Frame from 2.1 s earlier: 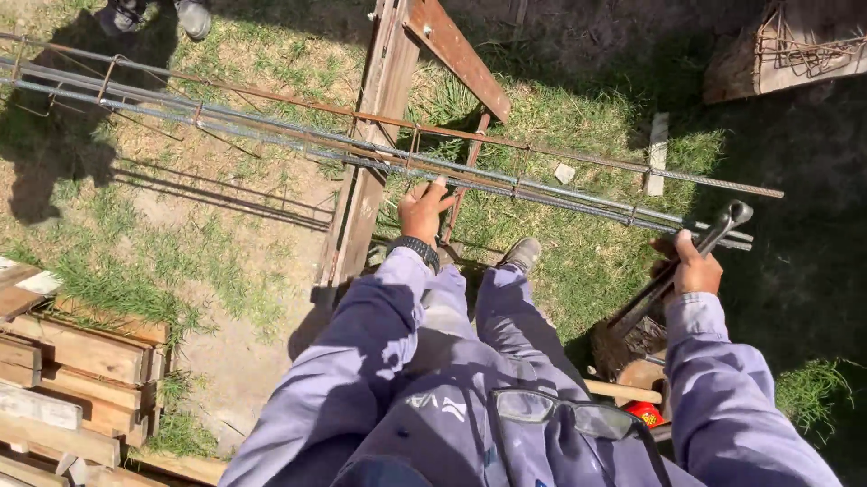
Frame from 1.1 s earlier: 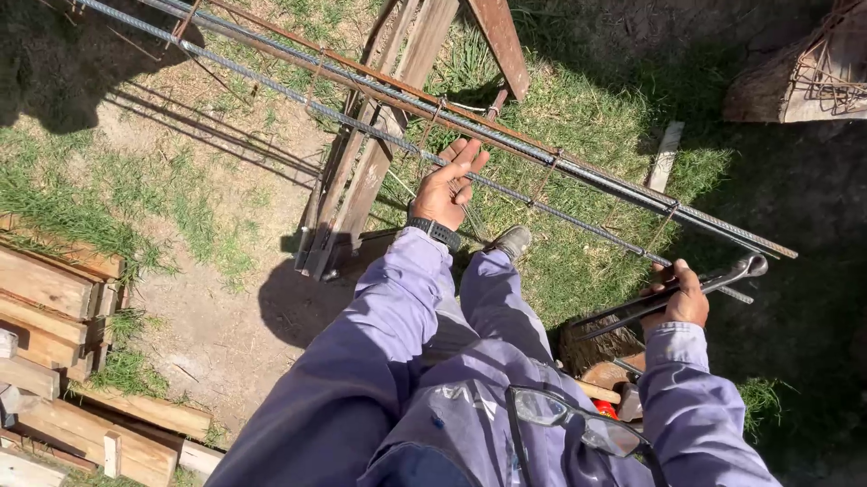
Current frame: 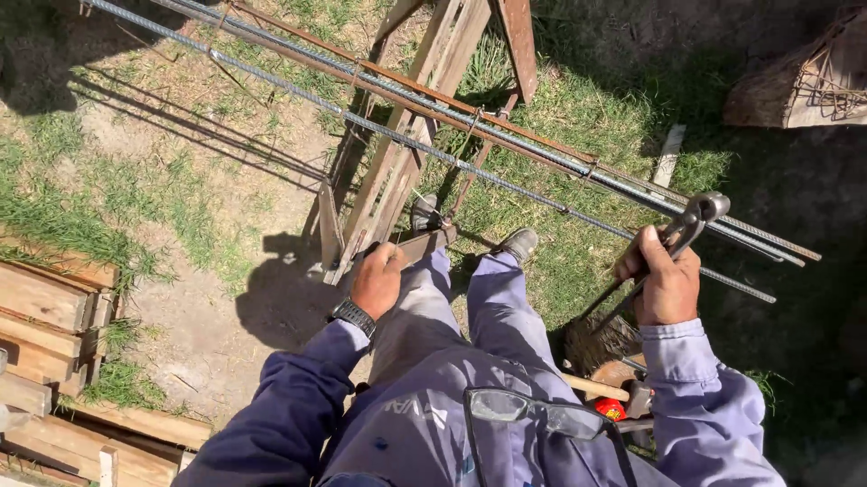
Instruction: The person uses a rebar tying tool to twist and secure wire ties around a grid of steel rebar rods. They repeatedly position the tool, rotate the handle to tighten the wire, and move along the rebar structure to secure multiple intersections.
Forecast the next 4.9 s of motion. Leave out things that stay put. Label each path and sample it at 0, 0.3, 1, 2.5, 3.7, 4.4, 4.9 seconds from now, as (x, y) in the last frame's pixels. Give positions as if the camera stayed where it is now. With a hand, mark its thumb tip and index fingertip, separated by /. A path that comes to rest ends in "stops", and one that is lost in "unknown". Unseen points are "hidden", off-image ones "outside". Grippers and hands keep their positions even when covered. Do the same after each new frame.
long steel tying pincers: (653, 254) (679, 225) (557, 215) (183, 41) stops
bundle of folded tie wires: hidden hidden hidden (274, 229) (314, 127) hidden hidden
left hand: (397, 259)/(402, 265) (401, 241)/(405, 226) (419, 212)/(430, 214) (263, 241)/(280, 250) (298, 136)/(317, 133) (329, 154)/(328, 145) (334, 158)/(334, 149)
right hand: (645, 229)/(646, 252) (718, 208)/(689, 228) (579, 216)/(589, 212) (305, 113)/(333, 108) (313, 76)/(322, 73) (344, 75)/(374, 86) (400, 92)/(390, 84)

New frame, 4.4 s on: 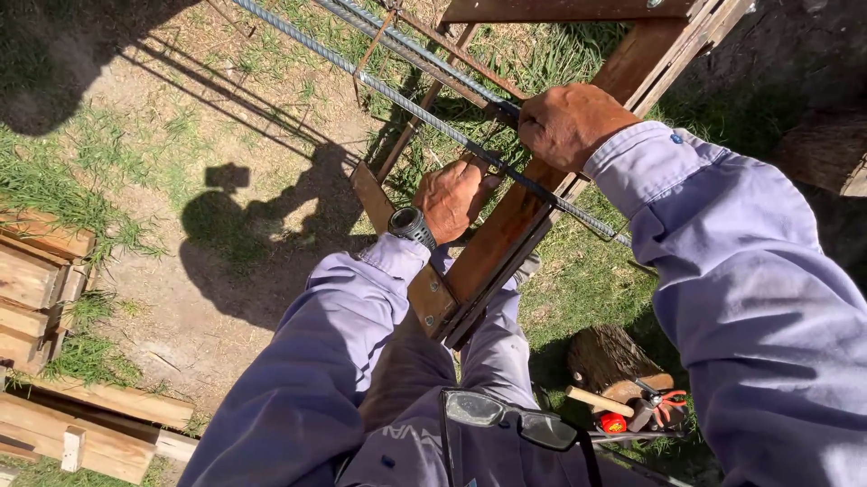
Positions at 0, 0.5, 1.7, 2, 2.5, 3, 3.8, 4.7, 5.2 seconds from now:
bundle of folded tie wires: hidden hidden (377, 179) (377, 172) (371, 171) (370, 174) (366, 177) (372, 216) hidden
single thin tie wire: hidden hidden hidden hidden hidden (509, 144) (512, 162) (490, 172) (481, 165)
left hand: (459, 195)/(466, 187) (458, 196)/(465, 189) (489, 174)/(479, 172) (499, 178)/(479, 171) (493, 171)/(480, 170) (492, 169)/(477, 169) (492, 166)/(481, 174) (480, 172)/(484, 162) (469, 187)/(471, 164)
right hand: (520, 121)/(544, 136) (556, 138)/(541, 124) (508, 205)/(514, 201) (506, 201)/(511, 194) (507, 167)/(500, 180) (524, 146)/(532, 145) (528, 144)/(509, 159) (486, 171)/(505, 166) (489, 161)/(510, 163)

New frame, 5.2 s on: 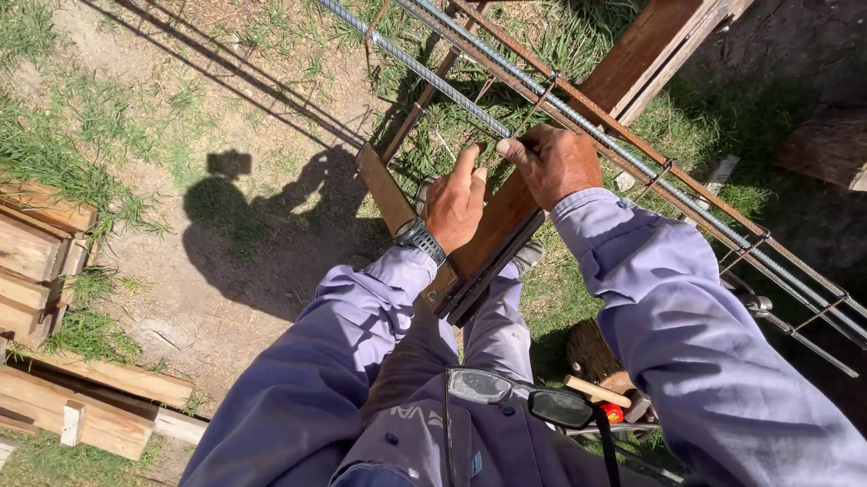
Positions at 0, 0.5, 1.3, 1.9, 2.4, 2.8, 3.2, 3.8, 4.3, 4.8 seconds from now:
long steel tying pincers: (742, 291) (742, 291) (742, 291) (764, 308) (776, 438) (461, 297) (472, 263) (464, 239) (460, 226) (482, 177)
bundle of folded tie wires: hidden hidden (455, 258) (426, 227) (422, 193) (417, 211) (415, 217) (413, 195) (415, 186) (464, 271)
single thin tie wire: (490, 146) (496, 143) (517, 171) (490, 174) (481, 130) (474, 173) (499, 146) (504, 134) (508, 137) (510, 139)
left hand: (478, 169)/(481, 146) (513, 180)/(505, 150) (497, 174)/(507, 173) (485, 179)/(499, 169) (467, 154)/(474, 144) (477, 168)/(481, 153) (480, 172)/(480, 156) (484, 164)/(486, 147) (487, 159)/(490, 143) (503, 215)/(472, 174)
right hand: (499, 142)/(520, 145) (510, 143)/(525, 151) (596, 170)/(618, 158) (769, 330)/(786, 314) (714, 433)/(678, 412) (462, 304)/(453, 293) (451, 256)/(444, 230) (458, 244)/(455, 213) (450, 221)/(424, 229) (436, 227)/(449, 217)

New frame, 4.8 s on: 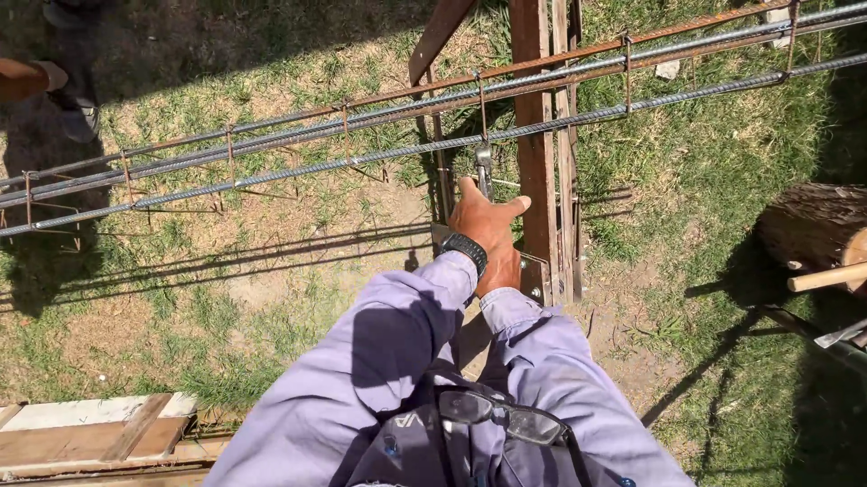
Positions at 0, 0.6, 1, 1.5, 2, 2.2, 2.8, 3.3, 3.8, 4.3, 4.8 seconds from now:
long steel tying pincers: (485, 183) (483, 237) (492, 200) (486, 235) (487, 212) (486, 210) (513, 225) (568, 298) outside (829, 278) (849, 281)
bundle of folded tie wires: (528, 257) (486, 261) hidden hidden hidden hidden hidden hidden hidden (764, 359) (783, 315)
left hand: (519, 195)/(479, 186) (515, 181)/(502, 200) (534, 231)/(478, 210) (519, 238)/(505, 235) (518, 220)/(507, 233) (516, 220)/(503, 231) (542, 205)/(537, 217) (543, 222)/(572, 254) (638, 257)/(633, 283) (782, 371)/(779, 384) (765, 323)/(780, 310)
right hand: (485, 242)/(493, 227) (469, 313)/(461, 304) (462, 300)/(470, 303) (465, 318)/(464, 306) (467, 311)/(479, 314) (458, 310)/(468, 308) (516, 301)/(543, 303) (566, 393)/(612, 401) (829, 411)/(843, 391) (791, 301)/(790, 295) (821, 268)/(808, 280)

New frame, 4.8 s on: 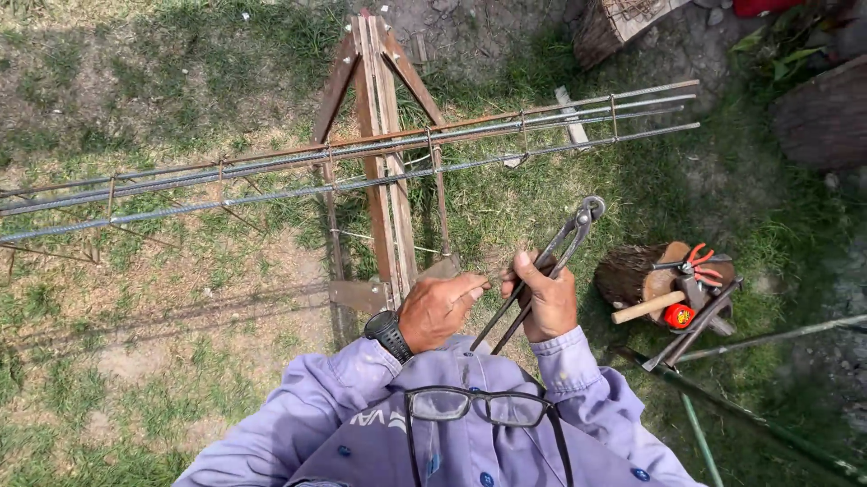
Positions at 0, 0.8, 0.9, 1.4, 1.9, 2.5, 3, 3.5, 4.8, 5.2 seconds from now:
long steel tying pincers: (545, 266) (568, 225) (590, 207) (648, 107) (576, 148) (560, 151) stops
bundle of folded tie wires: (490, 280) (485, 285) (484, 286) (482, 289) (490, 242) (512, 246) (618, 242) (651, 207) (623, 189) (585, 214)
single thin tie wire: hidden hidden hidden hidden hidden (551, 210) (600, 160) (644, 110) (705, 80) (650, 97)
left hand: (478, 284)/(492, 279) (469, 263)/(463, 281) (470, 258)/(464, 282) (490, 295)/(489, 312) (491, 245)/(497, 264) (501, 243)/(493, 246) (596, 229)/(613, 234) (620, 194)/(624, 195) (617, 204)/(621, 190) (585, 228)/(584, 216)
right hand: (517, 254)/(517, 265) (552, 203)/(550, 218) (585, 180)/(580, 203) (662, 78)/(648, 86) (586, 132)/(588, 122) (567, 178)/(564, 183) (608, 147)/(607, 150) (652, 101)/(642, 107) (708, 78)/(701, 85) (650, 100)/(650, 104)

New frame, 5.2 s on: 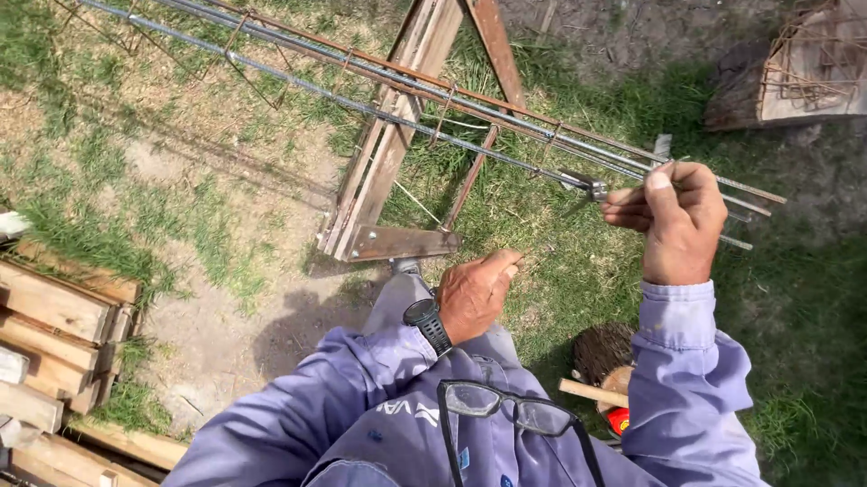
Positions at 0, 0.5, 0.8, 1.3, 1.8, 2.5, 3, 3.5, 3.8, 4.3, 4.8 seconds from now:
bundle of folded tie wires: (522, 256) (450, 211) (414, 196) (431, 155) (428, 164) hidden hidden hidden hidden hidden hidden
single thin tie wire: (657, 169) (451, 182) (443, 133) (435, 132) (434, 132) (446, 128) (448, 126) (446, 152) (449, 150) (456, 149) (454, 145)
left hand: (510, 269)/(522, 257) (445, 216)/(458, 217) (416, 198)/(417, 191) (430, 155)/(435, 146) (423, 173)/(430, 163) (435, 152)/(443, 142) (444, 158)/(446, 152) (445, 163)/(444, 149) (448, 165)/(448, 149) (447, 155)/(447, 144) (446, 151)/(446, 144)
right hand: (653, 173)/(654, 178) (453, 162)/(457, 168) (446, 119)/(456, 124) (434, 114)/(444, 144) (431, 114)/(442, 144) (445, 101)/(445, 107) (446, 90)/(442, 105) (441, 154)/(438, 154) (447, 155)/(452, 151) (461, 152)/(467, 142) (452, 144)/(453, 139)

